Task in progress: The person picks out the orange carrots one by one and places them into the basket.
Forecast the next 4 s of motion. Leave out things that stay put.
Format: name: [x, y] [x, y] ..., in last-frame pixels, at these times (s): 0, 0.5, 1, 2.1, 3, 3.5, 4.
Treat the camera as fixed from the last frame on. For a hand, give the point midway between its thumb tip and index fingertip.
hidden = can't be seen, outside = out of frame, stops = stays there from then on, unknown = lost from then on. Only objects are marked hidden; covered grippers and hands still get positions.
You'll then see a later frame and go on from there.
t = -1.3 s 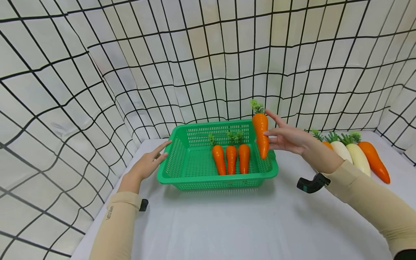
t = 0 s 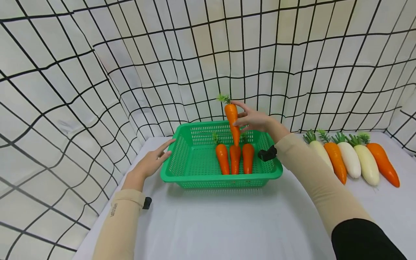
orange carrot with green top: [233, 121] [221, 134] [212, 141] [211, 157] stops
right hand: [224, 112] [211, 125] [201, 130] [201, 146] [206, 135] [218, 125] [250, 121]

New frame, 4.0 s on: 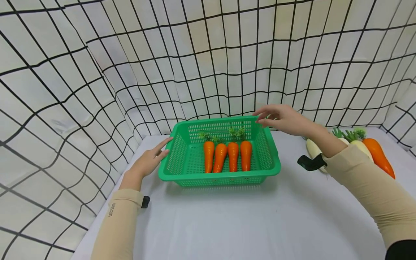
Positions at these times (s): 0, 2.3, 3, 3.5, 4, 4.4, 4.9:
lighter orange carrot with green top: [333, 155] [333, 155] hidden hidden [336, 142] [328, 135] [309, 126]

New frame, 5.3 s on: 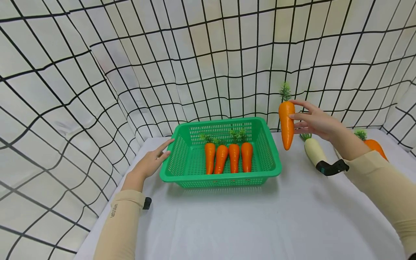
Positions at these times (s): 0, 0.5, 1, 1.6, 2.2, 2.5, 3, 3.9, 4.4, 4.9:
lighter orange carrot with green top: [287, 123] [265, 124] [245, 122] [221, 130] [207, 141] [204, 146] [202, 150] [197, 157] [195, 160] [195, 160]
right hand: [280, 108] [258, 108] [237, 108] [213, 117] [197, 128] [193, 133] [192, 139] [193, 148] [195, 151] [195, 144]

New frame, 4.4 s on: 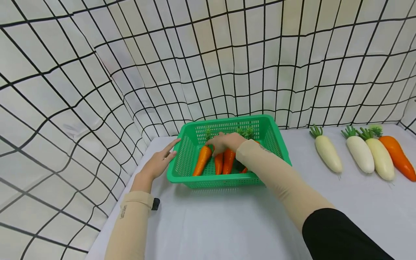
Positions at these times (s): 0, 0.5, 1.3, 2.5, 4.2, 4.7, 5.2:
deep orange carrot with green top: [398, 156] [398, 156] [398, 156] [398, 156] hidden hidden [406, 146]
right hand: [201, 150] [201, 144] [230, 129] [339, 115] unknown

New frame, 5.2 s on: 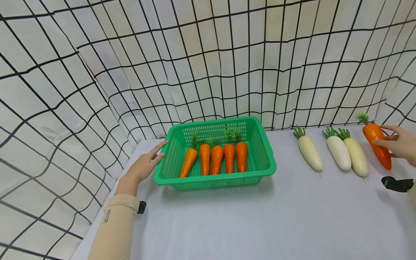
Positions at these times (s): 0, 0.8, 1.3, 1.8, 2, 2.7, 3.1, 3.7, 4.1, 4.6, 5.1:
deep orange carrot with green top: [378, 144] [349, 124] [328, 122] [297, 116] [287, 116] [252, 121] [238, 123] [228, 132] [224, 140] [224, 148] [224, 154]
right hand: [369, 130] [343, 111] [323, 109] [292, 104] [281, 104] [244, 108] [226, 113] [216, 123] [213, 129] [212, 138] [212, 143]

